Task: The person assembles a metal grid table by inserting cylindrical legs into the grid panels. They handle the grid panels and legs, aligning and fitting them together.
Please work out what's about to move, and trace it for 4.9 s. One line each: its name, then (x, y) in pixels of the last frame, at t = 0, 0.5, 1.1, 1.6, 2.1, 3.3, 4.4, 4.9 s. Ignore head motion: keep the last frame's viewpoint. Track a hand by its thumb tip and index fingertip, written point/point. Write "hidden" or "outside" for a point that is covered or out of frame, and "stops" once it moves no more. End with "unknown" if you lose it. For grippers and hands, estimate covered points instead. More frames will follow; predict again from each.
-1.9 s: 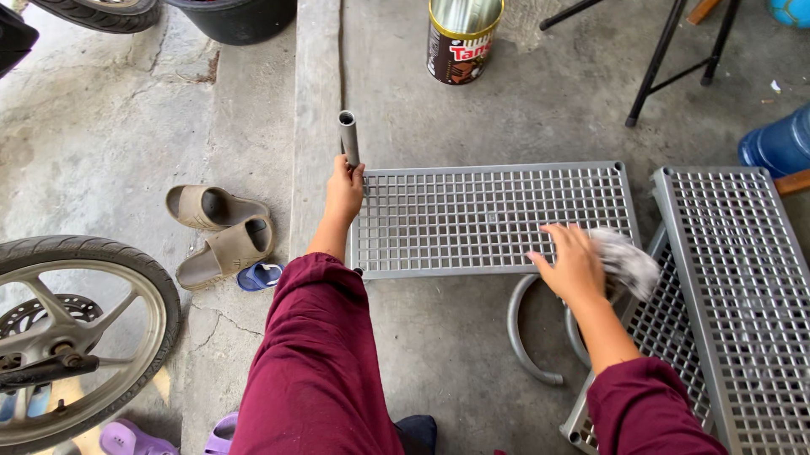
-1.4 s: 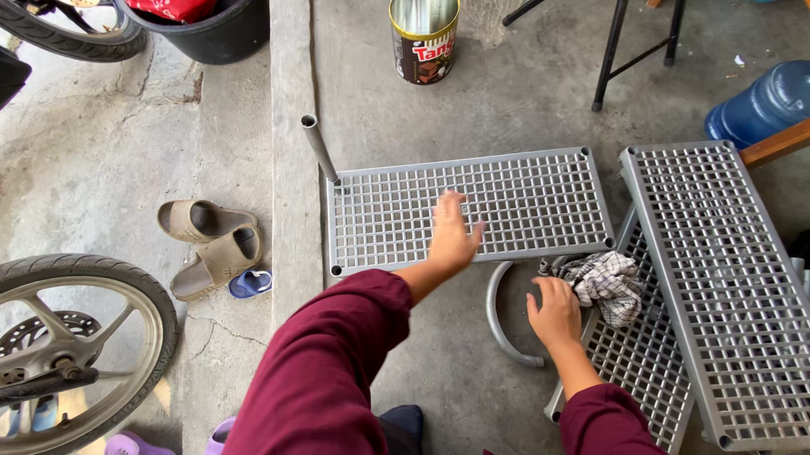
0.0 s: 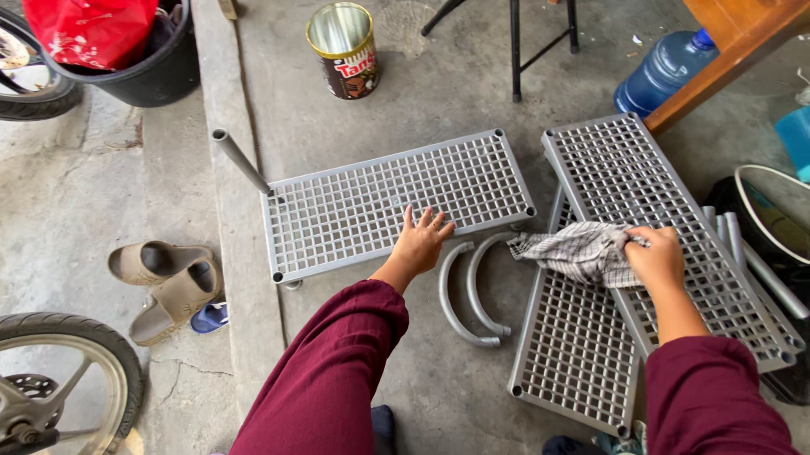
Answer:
checkered cloth: (585, 252) (562, 225) stops
grey tube leg: (734, 240) (734, 240) (734, 240) (734, 246) (705, 261) (465, 158) (540, 115) (529, 107)
grey grid panel: (661, 234) (661, 234) (593, 240) (595, 247) (595, 245) (618, 233) stops
left hand: (433, 247)/(450, 224) (571, 247)/(560, 204) (725, 263)/(721, 229) (721, 292)/(713, 249) (690, 314)/(687, 271) (458, 155)/(451, 152) (519, 132)/(532, 128) (513, 138)/(523, 134)
right hand: (628, 245)/(630, 233) (559, 238)/(554, 214) (753, 276)/(766, 271) (707, 270)/(719, 268) (672, 283)/(686, 290) (489, 183)/(484, 175) (546, 112)/(552, 100) (528, 98)/(538, 93)

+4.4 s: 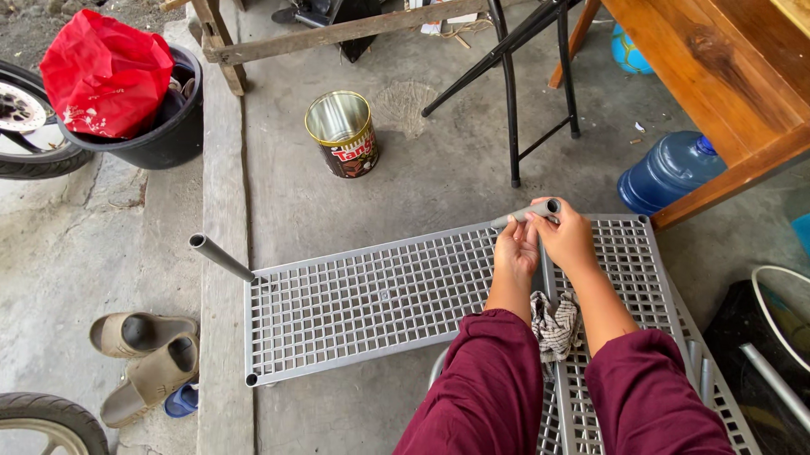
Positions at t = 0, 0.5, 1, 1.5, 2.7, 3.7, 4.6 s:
grey tube leg: (525, 214) (514, 203) (513, 189) (509, 190) (516, 213) stops
grey tube leg: (775, 383) (775, 383) (775, 383) (775, 383) (775, 383) (765, 378) (580, 256)
left hand: (508, 218)/(522, 214) (502, 223)/(513, 218) (501, 211)/(499, 188) (503, 212)/(499, 198) (739, 336)/(688, 281) (760, 398)/(719, 333) (569, 242)/(565, 239)
right hand: (530, 216)/(537, 203) (511, 197)/(523, 191) (506, 189)/(518, 183) (501, 194)/(512, 187) (776, 386)/(805, 375) (790, 433)/outside (622, 298)/(630, 276)

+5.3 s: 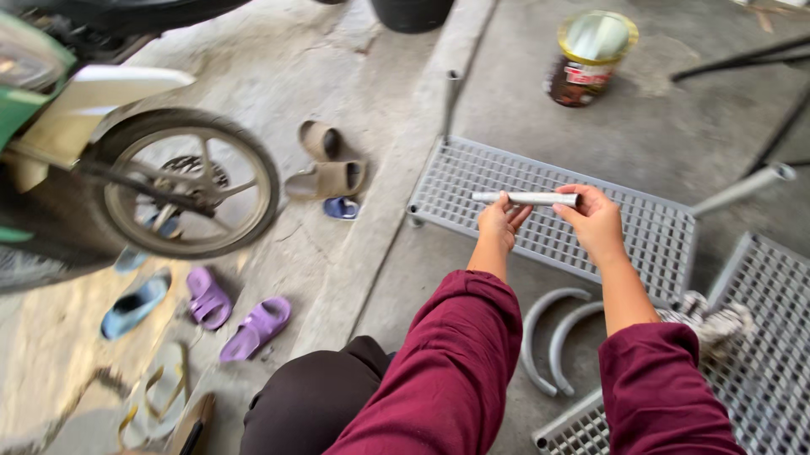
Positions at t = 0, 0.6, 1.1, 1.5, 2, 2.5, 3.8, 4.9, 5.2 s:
grey tube leg: (525, 198) (445, 188) (414, 181) (409, 180) (417, 176) (424, 183) hidden hidden hidden
left hand: (504, 195)/(512, 198) (437, 212)/(427, 189) (428, 196)/(421, 181) (424, 198)/(420, 182) (425, 197)/(423, 185) (431, 203)/(423, 193) outside outside outside
right hand: (557, 210)/(561, 193) (457, 189)/(453, 172) (412, 182)/(411, 165) (402, 184)/(408, 166) (412, 178)/(419, 163) (457, 206)/(464, 176) outside outside outside

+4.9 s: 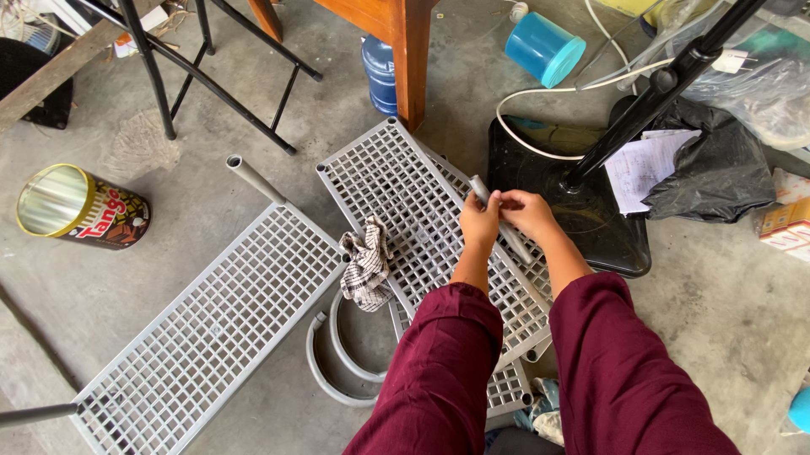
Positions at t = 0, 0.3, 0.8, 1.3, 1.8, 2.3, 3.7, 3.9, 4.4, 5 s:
grey tube leg: (499, 220) (453, 189) (307, 210) (341, 222) (360, 221) (357, 226) (337, 234) (337, 233) (331, 239) (331, 239)
left hand: (497, 193)/(485, 192) (440, 172)/(445, 180) (280, 215)/(294, 210) (327, 240)/(348, 234) (354, 239)/(370, 232) (354, 243)/(370, 234) (346, 246)/(361, 237) (342, 245)/(361, 234) (413, 227)/(415, 225) (483, 268)/(464, 235)
right hand: (495, 209)/(498, 200) (471, 200)/(471, 192) (339, 203)/(335, 188) (352, 203)/(355, 198) (373, 202)/(377, 196) (362, 213)/(370, 205) (326, 243)/(339, 224) (328, 241)/(341, 221) (458, 213)/(465, 196) (486, 239)/(498, 237)

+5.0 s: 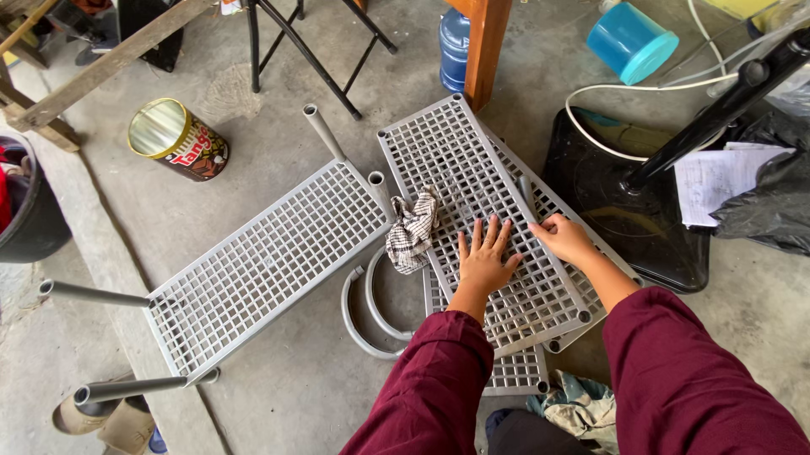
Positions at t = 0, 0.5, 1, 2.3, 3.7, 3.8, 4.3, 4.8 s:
checkered cloth: (413, 229) (413, 229) (399, 249) (467, 186) (373, 198) (372, 198) (381, 218) (382, 208)
left hand: (522, 255)/(509, 220) (503, 275)/(493, 239) (453, 310)/(444, 281) (442, 187)/(437, 173) (391, 244)/(389, 218) (393, 244)/(387, 219) (378, 227)/(363, 200) (389, 181)/(375, 164)
right hand: (530, 229)/(544, 230) (525, 225)/(544, 222) (404, 274)/(393, 239) (496, 181)/(489, 157) (373, 195)/(374, 175) (371, 197)/(373, 178) (386, 224)/(388, 200) (385, 194)/(385, 177)

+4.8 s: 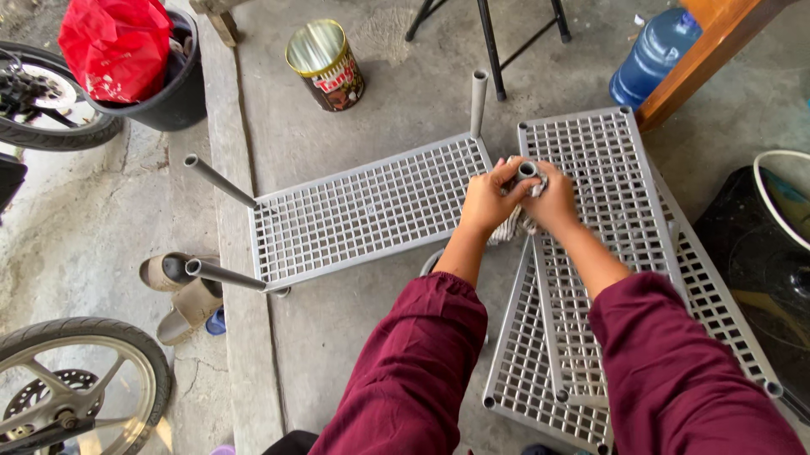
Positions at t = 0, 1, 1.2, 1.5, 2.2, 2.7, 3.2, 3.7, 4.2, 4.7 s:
checkered cloth: (516, 205) (479, 193) (483, 148) (478, 88) (483, 141) (482, 107) (494, 79) (492, 120) (411, 53) (244, 150)
grey tube leg: (477, 104) (477, 104) (477, 104) (483, 106) (496, 111) hidden hidden hidden (493, 127) (493, 127)
left hand: (536, 179)/(525, 156) (451, 179)/(455, 182) (449, 172)/(444, 167) (461, 215)/(419, 172) (452, 190)/(425, 174) (471, 128)/(478, 113) (471, 105)/(479, 88) (471, 147)/(477, 143) (367, 65)/(383, 52) (220, 166)/(216, 156)
right hand: (517, 189)/(524, 172) (477, 183)/(482, 192) (492, 128)/(504, 128) (468, 77)/(508, 72) (481, 148)/(507, 135) (468, 111)/(484, 102) (476, 90)/(498, 79) (478, 130)/(498, 125) (395, 74)/(428, 38) (242, 168)/(254, 141)

